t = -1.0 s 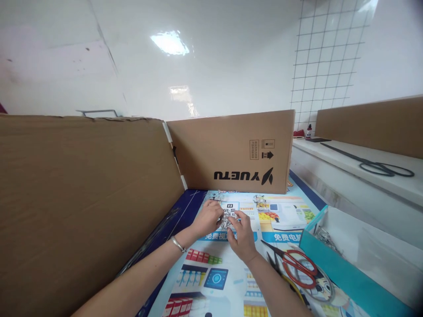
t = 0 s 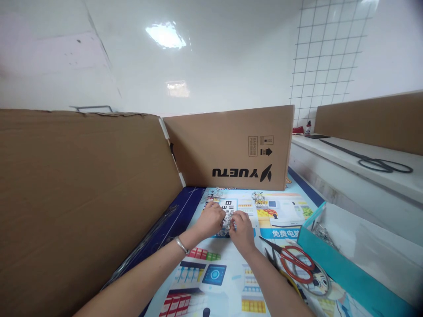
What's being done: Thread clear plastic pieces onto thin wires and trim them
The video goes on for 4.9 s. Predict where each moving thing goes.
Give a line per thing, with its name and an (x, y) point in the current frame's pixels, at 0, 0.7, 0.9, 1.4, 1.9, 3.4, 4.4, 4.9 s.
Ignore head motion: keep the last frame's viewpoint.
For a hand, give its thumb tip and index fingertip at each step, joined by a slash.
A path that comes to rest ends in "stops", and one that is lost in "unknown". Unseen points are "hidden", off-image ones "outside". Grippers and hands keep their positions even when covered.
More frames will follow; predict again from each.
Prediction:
cluster of clear plastic pieces on wire: (227, 224) (227, 217) (228, 218) (228, 221) (229, 199) hidden hidden hidden
left hand: (222, 220)/(223, 221) (221, 217)/(223, 215) (221, 219)/(223, 217) (220, 219)/(222, 218) (230, 201)/(229, 196) unknown
right hand: (235, 225)/(231, 222) (233, 224)/(230, 214) (232, 227)/(229, 215) (236, 227)/(233, 224) (242, 218)/(240, 217) (239, 224)/(234, 223) (241, 224)/(235, 222) (257, 212)/(257, 203)

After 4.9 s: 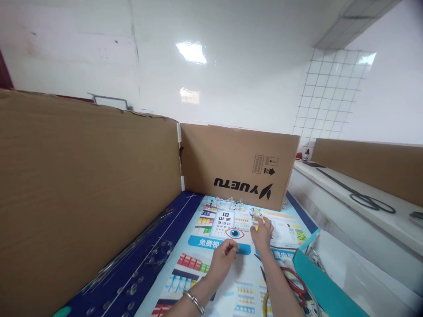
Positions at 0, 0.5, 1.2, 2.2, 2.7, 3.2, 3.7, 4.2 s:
cluster of clear plastic pieces on wire: (256, 215) (247, 220) (230, 228) (228, 236) (223, 236) (222, 239) (223, 238) (253, 218)
left hand: (235, 249)/(237, 248) (236, 249)/(237, 248) (219, 229)/(221, 227) (230, 244)/(224, 221) (220, 243)/(226, 222) (220, 241)/(223, 234) (218, 241)/(223, 234) (223, 242)/(223, 222)

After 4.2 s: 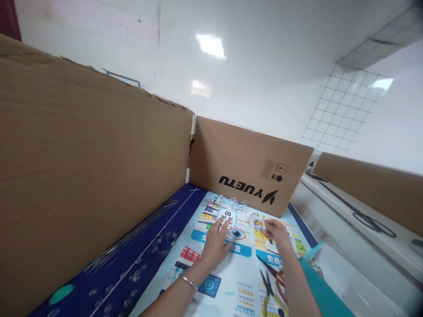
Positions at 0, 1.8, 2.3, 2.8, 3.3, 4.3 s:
left hand: (227, 242)/(230, 222) (236, 247)/(231, 253) (238, 251)/(236, 256) (231, 241)/(229, 243) (165, 222)/(166, 220) (183, 227)/(180, 232)
right hand: (266, 224)/(266, 223) (267, 210)/(270, 208) unknown

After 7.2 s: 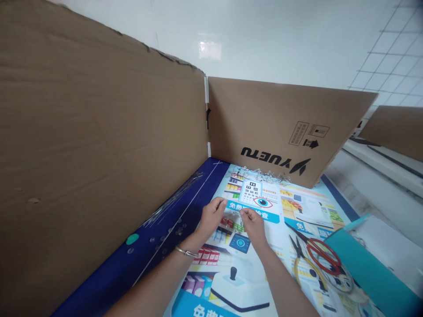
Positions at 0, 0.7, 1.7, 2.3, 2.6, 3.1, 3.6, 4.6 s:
cluster of clear plastic pieces on wire: (232, 219) (232, 216) (235, 215) (241, 216) (243, 217) (247, 217) (247, 216) (230, 214)
left hand: (225, 202)/(228, 205) (222, 203)/(224, 206) (225, 205)/(226, 208) (231, 217)/(238, 216) (232, 219)/(239, 219) (235, 225)/(241, 224) (236, 224)/(242, 225) (221, 206)/(219, 209)
right hand: (242, 211)/(240, 215) (247, 208)/(244, 210) (252, 208)/(249, 210) (248, 209)/(246, 209) (248, 211)/(247, 209) (248, 210)/(246, 210) (248, 210)/(246, 210) (244, 212)/(242, 213)

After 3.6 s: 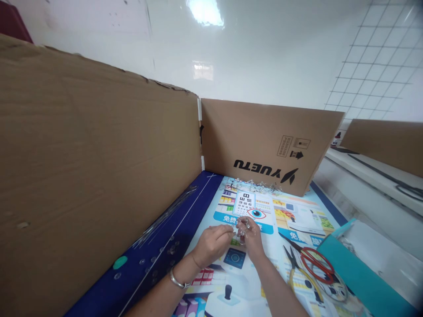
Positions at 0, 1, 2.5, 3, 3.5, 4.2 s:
cluster of clear plastic pieces on wire: (240, 228) (223, 227) (223, 227) hidden hidden hidden
left hand: (229, 237)/(235, 237) (214, 220)/(212, 222) (217, 220)/(215, 215) (208, 220)/(207, 217) (204, 251)/(209, 247) unknown
right hand: (241, 222)/(239, 222) (237, 224)/(236, 225) (236, 230)/(232, 224) (239, 224)/(237, 222) (246, 230)/(245, 226) unknown

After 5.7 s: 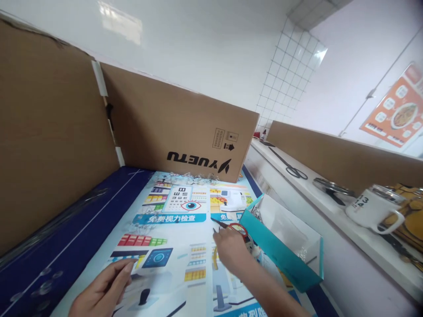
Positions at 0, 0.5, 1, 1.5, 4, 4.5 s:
bundle of thin wires: (56, 225) (56, 225) (56, 225) (56, 225) (60, 249) (88, 239)
right hand: (222, 244)/(218, 243) (215, 207)/(219, 201) (194, 206)/(193, 203) (71, 248)/(75, 248) (90, 222)/(88, 216) (103, 212)/(104, 212)

